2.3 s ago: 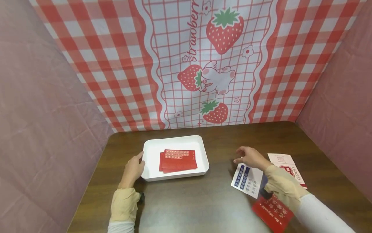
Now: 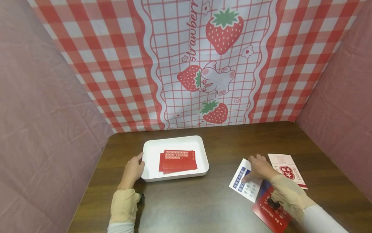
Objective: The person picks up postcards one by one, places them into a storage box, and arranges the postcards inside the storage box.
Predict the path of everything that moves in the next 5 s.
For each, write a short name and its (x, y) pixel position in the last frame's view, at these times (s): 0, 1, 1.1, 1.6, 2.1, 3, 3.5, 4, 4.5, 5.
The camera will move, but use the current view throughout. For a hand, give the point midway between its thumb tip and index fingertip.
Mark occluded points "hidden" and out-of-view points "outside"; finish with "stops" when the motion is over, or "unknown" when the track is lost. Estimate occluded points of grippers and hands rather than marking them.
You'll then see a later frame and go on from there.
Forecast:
white postcard with blue text bars: (247, 181) (247, 183) (247, 184) (245, 184) (242, 184) (240, 181) (238, 176) (235, 172) (233, 168) (229, 163)
right hand: (249, 171) (254, 168) (255, 168) (254, 168) (252, 169) (250, 165) (250, 162) (248, 160) (248, 157) (245, 155)

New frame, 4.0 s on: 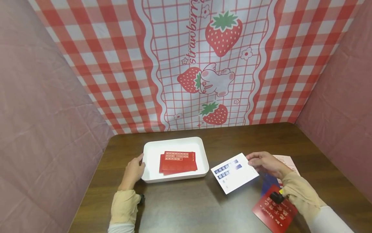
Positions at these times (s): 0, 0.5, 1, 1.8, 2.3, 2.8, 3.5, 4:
white postcard with blue text bars: (235, 173) (232, 168) (229, 164) (218, 161) (209, 159) (199, 158) (187, 159) (179, 163)
right hand: (248, 161) (248, 158) (245, 155) (236, 153) (226, 152) (217, 152) (204, 153) (202, 155)

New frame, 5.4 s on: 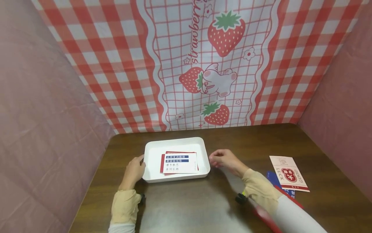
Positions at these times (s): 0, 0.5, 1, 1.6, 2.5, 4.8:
right hand: (213, 157) (218, 157) (225, 158) (236, 157) (252, 158) (282, 164)

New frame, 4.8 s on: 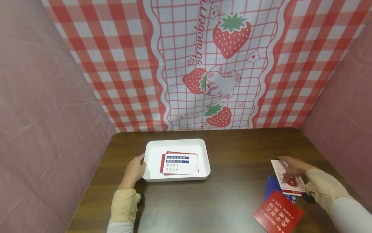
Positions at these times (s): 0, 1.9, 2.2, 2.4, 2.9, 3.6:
cream and red GOOD LUCK postcard: (289, 177) (292, 185) (293, 185) (293, 184) (292, 183) (292, 181)
right hand: (283, 168) (290, 171) (293, 170) (295, 168) unknown

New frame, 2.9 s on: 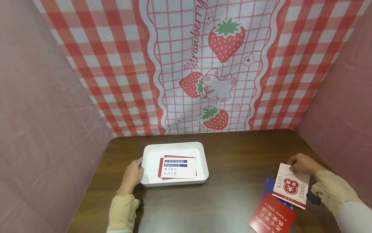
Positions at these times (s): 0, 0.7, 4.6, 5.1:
cream and red GOOD LUCK postcard: (290, 183) (289, 181) hidden (252, 157)

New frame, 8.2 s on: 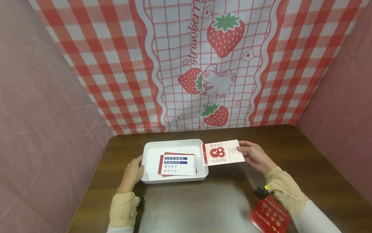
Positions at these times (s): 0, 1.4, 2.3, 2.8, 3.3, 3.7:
cream and red GOOD LUCK postcard: (223, 153) (209, 155) (198, 160) (193, 162) (186, 164) (184, 167)
right hand: (238, 145) (225, 147) (212, 151) (207, 154) (201, 154) (200, 158)

